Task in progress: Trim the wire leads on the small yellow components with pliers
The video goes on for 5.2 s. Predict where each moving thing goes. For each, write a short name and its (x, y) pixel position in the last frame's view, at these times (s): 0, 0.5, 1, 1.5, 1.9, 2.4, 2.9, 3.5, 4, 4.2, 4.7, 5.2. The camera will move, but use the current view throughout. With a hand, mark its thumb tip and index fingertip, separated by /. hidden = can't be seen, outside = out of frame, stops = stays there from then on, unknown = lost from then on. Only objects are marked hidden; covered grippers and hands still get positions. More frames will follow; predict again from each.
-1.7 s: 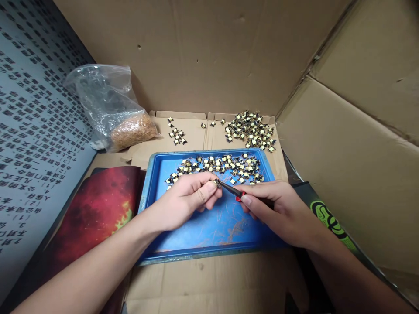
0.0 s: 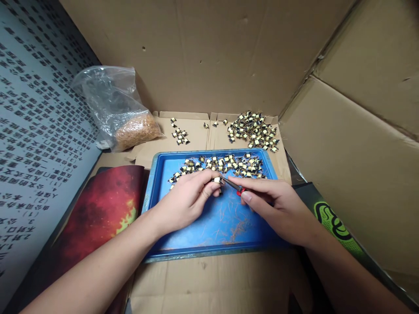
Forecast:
red-handled needle-nose pliers: (239, 188) (242, 189) (239, 189) (239, 192) (235, 202) (231, 207) stops
small yellow and black component: (218, 181) (219, 181) (217, 180) (218, 182) (211, 179) (220, 186) (230, 194) (227, 194) (230, 202) (228, 200) stops
left hand: (221, 183)/(221, 193) (223, 182)/(225, 193) (222, 183)/(221, 194) (222, 183)/(219, 200) (211, 177)/(200, 202) (232, 198)/(217, 219) (230, 194)/(238, 190) (229, 192)/(236, 191) (230, 205)/(222, 185) (230, 204)/(216, 193) (228, 197)/(221, 191) (227, 196)/(223, 192)
right hand: (242, 193)/(227, 179) (244, 194)/(227, 178) (240, 193)/(226, 178) (242, 196)/(225, 181) (235, 204)/(221, 195) (229, 203)/(225, 196) (228, 202)/(235, 204) (227, 199)/(236, 201) (234, 201)/(227, 191) (235, 196)/(236, 199) (235, 193)/(231, 198) (238, 191)/(233, 195)

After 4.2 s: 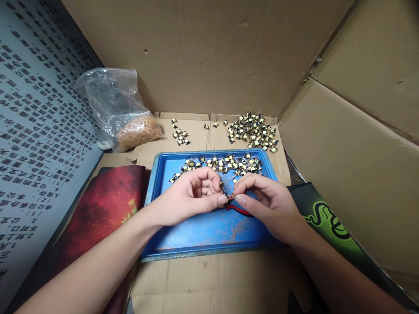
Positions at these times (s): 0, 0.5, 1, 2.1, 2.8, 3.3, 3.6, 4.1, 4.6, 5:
small yellow and black component: (228, 199) (227, 198) (227, 197) (227, 194) (229, 193) (227, 190) (228, 191) (226, 192) (226, 191) (226, 188)
left hand: (230, 202)/(217, 193) (228, 196)/(221, 190) (228, 195)/(224, 191) (227, 196)/(223, 195) (231, 197)/(223, 195) (230, 193)/(220, 191) (230, 195)/(223, 192) (229, 196)/(225, 187) (230, 193)/(225, 191) (229, 190)/(225, 189)
right hand: (235, 195)/(236, 198) (235, 192)/(231, 197) (238, 190)/(233, 194) (239, 191)/(242, 202) (236, 193)/(236, 198) (236, 198)/(240, 204) (237, 193)/(235, 193) (240, 185)/(234, 182) (237, 199)/(236, 204) (238, 192)/(241, 200)

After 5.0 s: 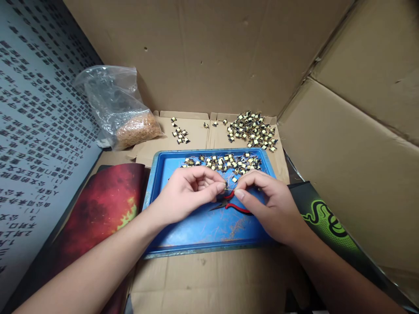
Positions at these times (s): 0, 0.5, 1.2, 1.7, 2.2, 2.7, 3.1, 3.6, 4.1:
left hand: (228, 188)/(225, 187) (226, 182)/(224, 181) (228, 190)/(225, 182) (231, 197)/(223, 184) (231, 197)/(221, 186) (233, 200)/(224, 190) (234, 200)/(224, 194) (231, 191)/(225, 184) (230, 193)/(233, 189)
right hand: (238, 190)/(240, 198) (236, 190)/(241, 188) (239, 185)/(238, 183) (240, 187)/(239, 187) (239, 183)/(240, 189) (242, 182)/(242, 188) (241, 182)/(241, 187) (243, 189)/(241, 189) (238, 190)/(239, 197)

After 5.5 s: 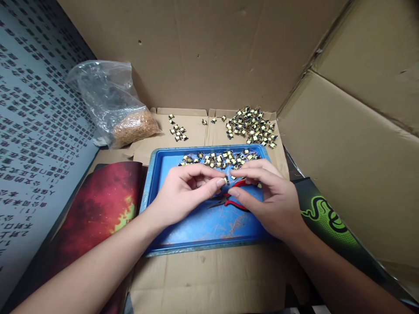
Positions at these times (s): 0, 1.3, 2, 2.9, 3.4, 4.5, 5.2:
small yellow and black component: (225, 181) (229, 184) (226, 185) (225, 191) (224, 189) (226, 194) (226, 190)
left hand: (227, 183)/(225, 180) (230, 187)/(231, 182) (230, 188)/(231, 184) (229, 191)/(222, 195) (231, 186)/(220, 190) (232, 194)/(226, 196) (231, 189)/(224, 190)
right hand: (230, 188)/(230, 176) (231, 185)/(233, 189) (232, 184)/(232, 191) (232, 190)/(233, 195) (232, 190)/(232, 196) (248, 177)/(244, 181) (227, 193)/(229, 194)

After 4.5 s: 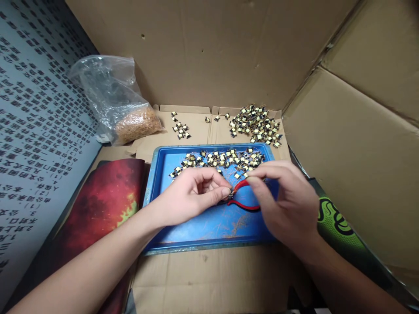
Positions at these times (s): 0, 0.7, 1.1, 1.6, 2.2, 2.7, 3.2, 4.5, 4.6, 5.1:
left hand: (236, 194)/(230, 196) (236, 189)/(228, 189) (241, 192)/(228, 192) (234, 189)/(232, 191) (233, 185)/(227, 188) (232, 185)/(227, 187) (233, 190)/(227, 186) (235, 206)/(227, 201) (235, 204)/(226, 198) (239, 205)/(225, 196)
right hand: (253, 177)/(249, 180) (231, 192)/(233, 194) (231, 192)/(234, 195) (243, 191)/(236, 180) (242, 193)/(231, 183) (238, 186)/(235, 189) (238, 186)/(233, 187) (244, 180)/(240, 182) (239, 182)/(235, 183) (233, 196)/(234, 195)

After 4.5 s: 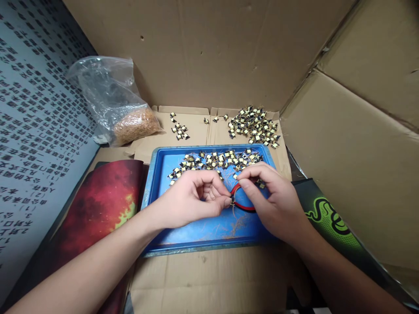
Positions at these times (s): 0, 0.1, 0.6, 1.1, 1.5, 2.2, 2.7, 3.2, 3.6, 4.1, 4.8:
red-handled needle-nose pliers: (234, 201) (234, 201) (234, 201) (234, 201) (234, 201) (234, 201) (234, 201) (234, 201) (228, 199) (239, 176) (240, 177)
small yellow and black component: (232, 201) (232, 199) (232, 197) (231, 195) (232, 197) (228, 184) (226, 187) hidden hidden hidden hidden
thin copper wire piece: hidden hidden hidden hidden hidden hidden hidden (231, 178) (218, 166) (208, 161) (213, 164)
left hand: (233, 207)/(226, 202) (234, 204)/(225, 199) (238, 206)/(224, 197) (235, 199)/(223, 194) (234, 198)/(226, 197) (232, 191)/(227, 187) (232, 195)/(222, 186) (230, 180)/(230, 180) (220, 170)/(221, 166) (212, 163)/(206, 159) (215, 166)/(211, 162)
right hand: (243, 180)/(239, 183) (237, 183)/(234, 184) (232, 196)/(232, 196) (231, 203)/(231, 196) (230, 195)/(230, 192) (252, 165)/(246, 172) (236, 185)/(230, 185) (238, 182)/(233, 186) (234, 203)/(229, 198) (241, 183)/(234, 179) (238, 181)/(229, 181)

